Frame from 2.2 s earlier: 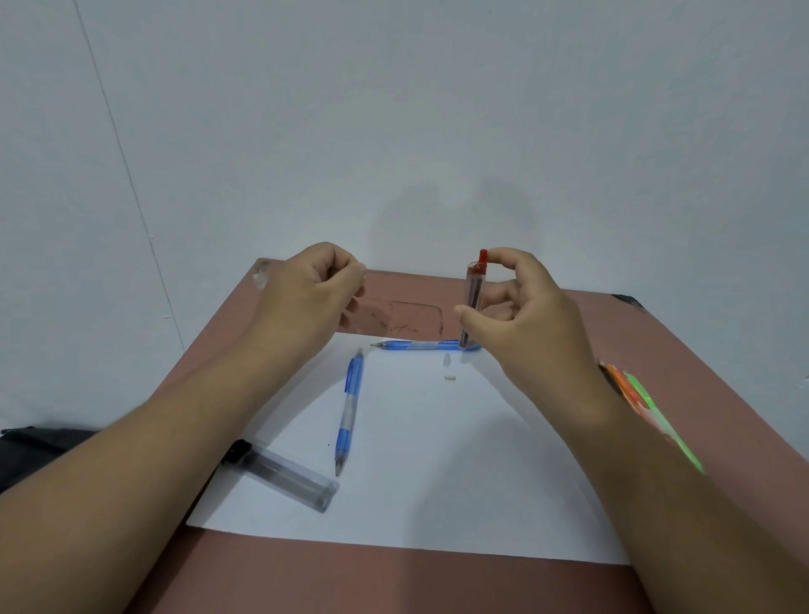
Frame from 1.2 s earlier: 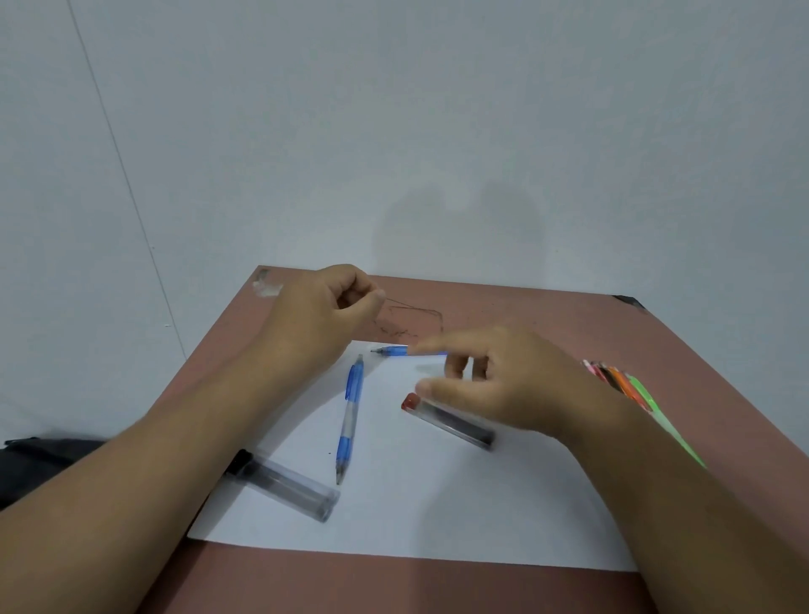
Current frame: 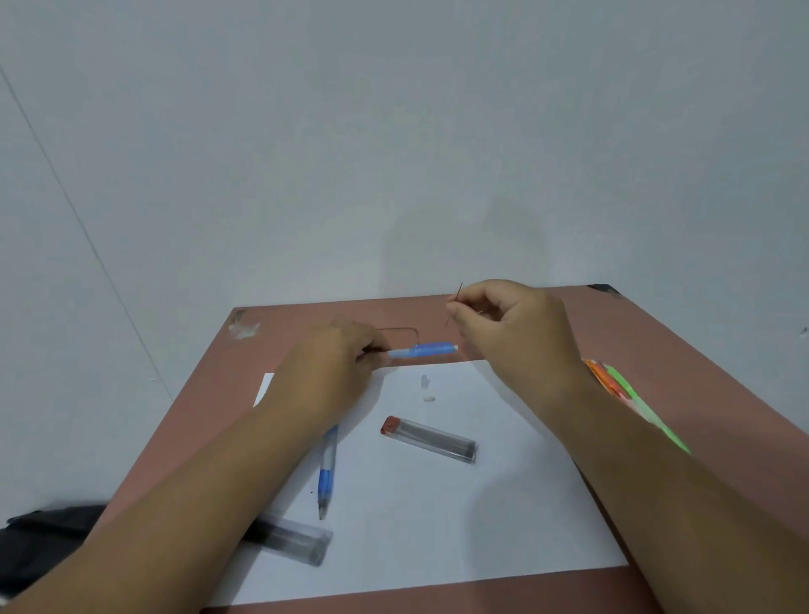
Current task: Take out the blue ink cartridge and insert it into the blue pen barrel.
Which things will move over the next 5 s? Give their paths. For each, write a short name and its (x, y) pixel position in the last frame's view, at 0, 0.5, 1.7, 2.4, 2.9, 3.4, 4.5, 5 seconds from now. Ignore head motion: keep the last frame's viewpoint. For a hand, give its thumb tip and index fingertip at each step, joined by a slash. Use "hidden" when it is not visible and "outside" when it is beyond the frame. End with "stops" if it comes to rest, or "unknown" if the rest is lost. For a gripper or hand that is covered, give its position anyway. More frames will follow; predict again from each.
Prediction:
blue mechanical pencil: (402, 353) (370, 323) (368, 323) (370, 323) (371, 328) (367, 310) (368, 322) (370, 322)
thin pencil lead: (454, 304) (425, 286) (425, 291) (419, 302) (412, 306) hidden hidden hidden
small white pencil eraser: (429, 399) (429, 399) (429, 399) (429, 399) (429, 399) (429, 399) (432, 302) (429, 314)
left hand: (378, 351)/(387, 354) (363, 331)/(383, 324) (365, 331)/(380, 322) (365, 330)/(378, 324) (367, 334)/(382, 333) (363, 328)/(373, 324) (374, 338)/(379, 327) (368, 336)/(373, 328)
right hand: (456, 307)/(451, 310) (438, 290)/(435, 286) (432, 291)/(427, 290) (430, 304)/(424, 299) (423, 312)/(418, 295) (444, 362)/(442, 374) (443, 307)/(442, 307) (446, 316)/(441, 324)

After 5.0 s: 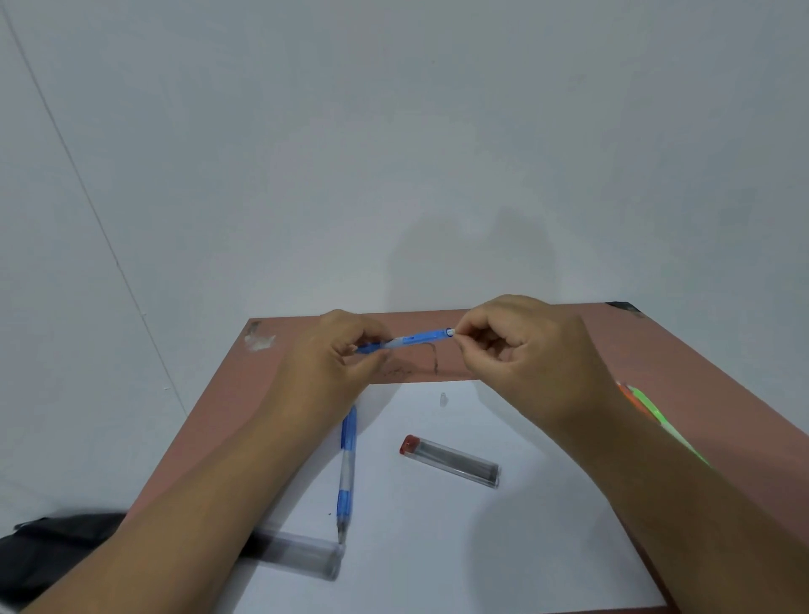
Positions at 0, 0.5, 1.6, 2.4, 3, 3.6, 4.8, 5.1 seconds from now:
blue mechanical pencil: (398, 342) (390, 337) (382, 342) (478, 332) (507, 355) stops
small clear pencil cap: (444, 399) (444, 399) (443, 338) hidden hidden hidden (561, 303) (560, 302)
left hand: (387, 352)/(393, 344) (365, 344)/(376, 332) (373, 346)/(373, 342) (431, 339)/(440, 350) (417, 354)/(442, 393) (424, 359)/(454, 396) (433, 416)/(456, 410) (437, 422)/(457, 403)
right hand: (469, 334)/(464, 342) (456, 341)/(449, 331) (450, 344)/(450, 334) (527, 280)/(498, 296) (545, 296)/(535, 324) (545, 291)/(531, 323) (553, 290)/(531, 321) (551, 293)/(531, 319)

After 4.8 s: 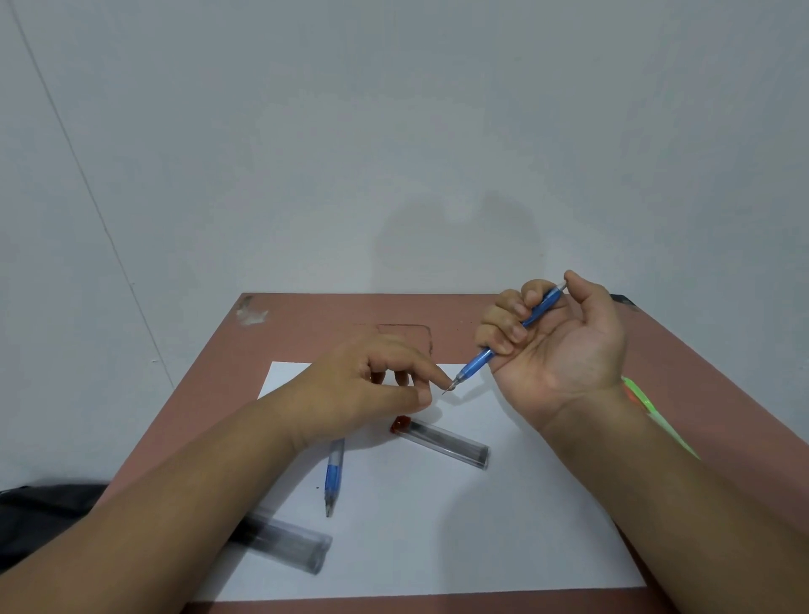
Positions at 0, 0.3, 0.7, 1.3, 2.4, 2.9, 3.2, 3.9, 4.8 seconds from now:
blue mechanical pencil: (508, 337) (509, 336) (508, 336) (509, 336) (513, 335) (513, 334) (513, 336) (511, 336) (485, 315)
small clear pencil cap: (565, 285) (565, 284) (565, 283) (566, 283) (569, 283) (569, 282) hidden hidden (534, 255)
left hand: (428, 395)/(452, 390) (432, 401)/(453, 383) (433, 405)/(456, 385) (436, 409)/(457, 383) (438, 410)/(458, 380) (438, 411)/(459, 381) (440, 411)/(458, 381) (445, 409)/(458, 384) (441, 375)/(437, 368)
right hand: (555, 274)/(532, 304) (554, 277)/(532, 302) (555, 271)/(526, 300) (557, 272)/(525, 301) (560, 273)/(528, 300) (561, 271)/(530, 297) (558, 277)/(532, 298) (552, 277)/(533, 294) (510, 265)/(472, 268)

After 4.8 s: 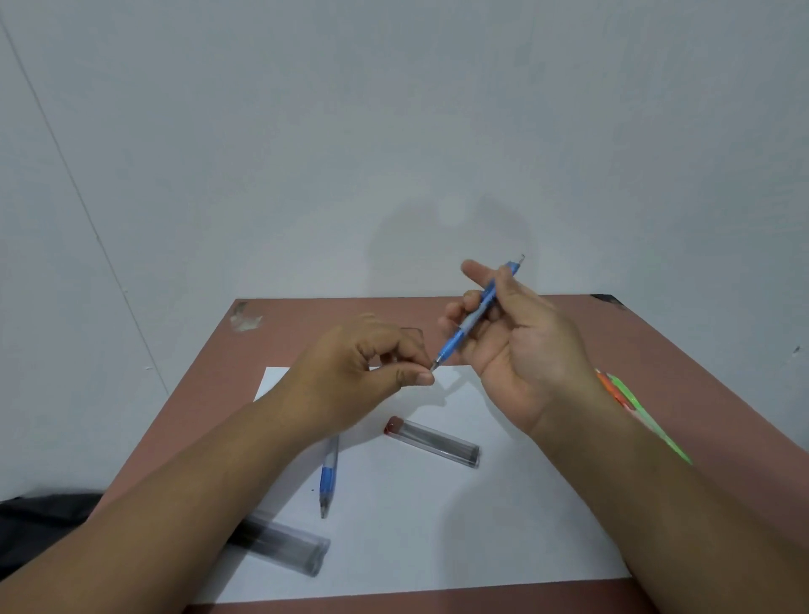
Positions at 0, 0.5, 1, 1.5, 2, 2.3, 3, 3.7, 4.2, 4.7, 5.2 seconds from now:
blue mechanical pencil: (474, 318) (558, 318) (664, 415) (663, 420) stops
blue mechanical pencil: (331, 453) (331, 453) (331, 453) (331, 453) (331, 453) (303, 443) (359, 337) (337, 357) (344, 357) stops
small clear pencil cap: (521, 258) (538, 252) hidden hidden hidden hidden hidden hidden hidden hidden hidden
small white pencil eraser: hidden hidden hidden hidden hidden hidden hidden (392, 356) (405, 353) (426, 358) (431, 394)
small clear pencil cap: hidden hidden (350, 386) hidden hidden hidden (418, 321) (428, 374) stops
left hand: (432, 377)/(427, 370) (512, 391)/(509, 373) (619, 461)/(605, 398) (429, 410)/(431, 379) (279, 410)/(301, 400) (297, 390)/(319, 379) (361, 338)/(373, 340) (347, 363)/(352, 357) (357, 361)/(365, 354) stops
right hand: (498, 268)/(460, 272) (545, 304)/(550, 263) (665, 399)/(650, 386) (591, 376)/(582, 403) (355, 389)/(315, 391) (341, 394)/(322, 398) (417, 320)/(414, 315) (436, 370)/(407, 330) (413, 353)/(403, 358) (431, 352)/(433, 364) (441, 365)/(432, 375)

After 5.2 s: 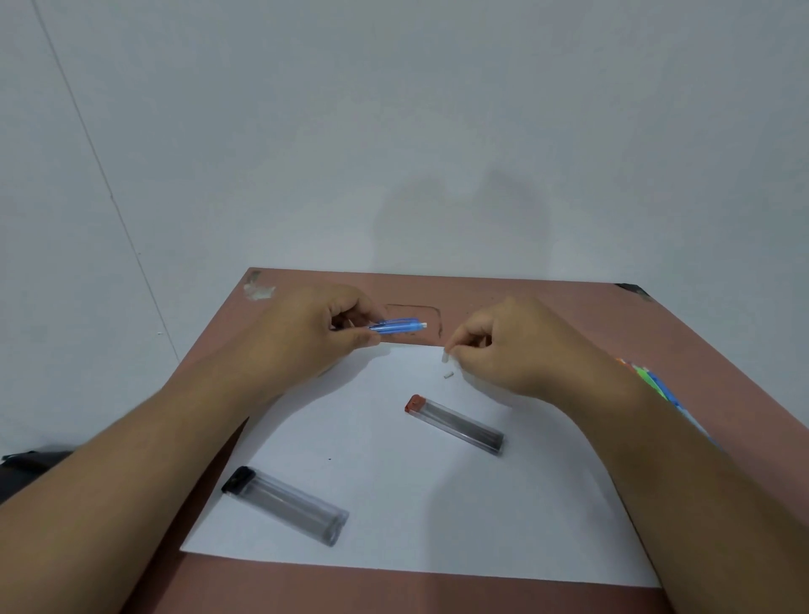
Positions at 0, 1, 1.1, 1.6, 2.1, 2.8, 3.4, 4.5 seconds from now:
clear lead case with red cap: (455, 424) (455, 424) (455, 424) (454, 425) (436, 351) (448, 312) (440, 307) (455, 294)
blue mechanical pencil: (368, 329) (418, 348) stops
left hand: (376, 336)/(387, 325) (374, 334)/(387, 331) (374, 329)/(385, 331) (392, 346)/(397, 342) (396, 329)/(413, 317) (393, 320)/(411, 316) (393, 323)/(413, 322) (396, 318)/(404, 318)
right hand: (461, 346)/(451, 355) (471, 345)/(462, 342) (469, 334)/(458, 325) (428, 430)/(447, 408) (420, 355)/(434, 348) (465, 319)/(427, 305) (472, 316)/(415, 284) (473, 307)/(439, 262)

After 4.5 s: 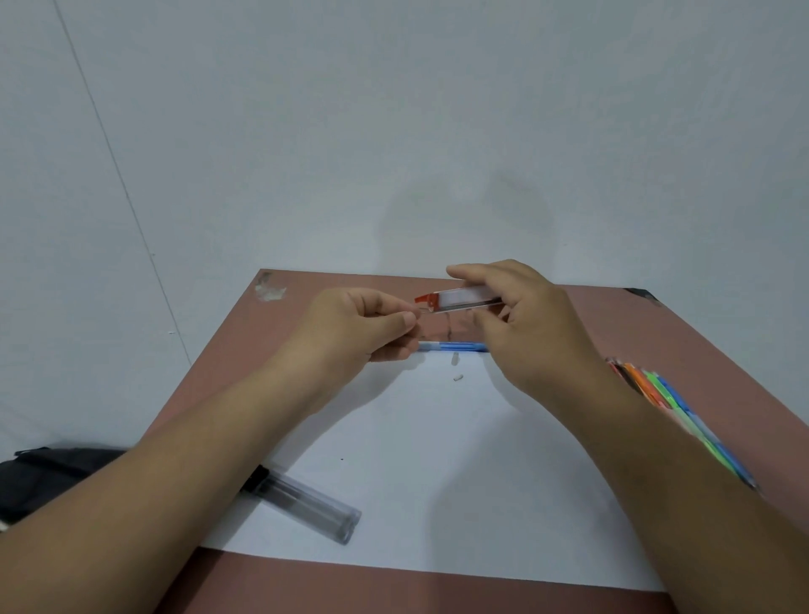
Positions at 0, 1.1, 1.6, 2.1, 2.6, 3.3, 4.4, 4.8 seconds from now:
clear lead case with red cap: (465, 297) (466, 296) (468, 296) (468, 298) (470, 296) (471, 292) (488, 285) (475, 293)
thin pencil lead: (427, 313) (428, 309) (431, 306) (431, 307) (432, 304) (435, 301) (382, 260) (387, 271)
left hand: (407, 321)/(415, 320) (406, 306)/(418, 308) (404, 305)/(412, 313) (403, 305)/(416, 303) (396, 302)/(408, 312) (396, 296)/(403, 303) (334, 257)/(343, 267) (345, 262)/(347, 272)
right hand: (483, 310)/(450, 266) (481, 309)/(455, 262) (480, 311)/(458, 262) (480, 314)/(457, 263) (480, 312)/(459, 264) (478, 309)/(463, 261) (479, 291)/(486, 268) (453, 304)/(484, 231)

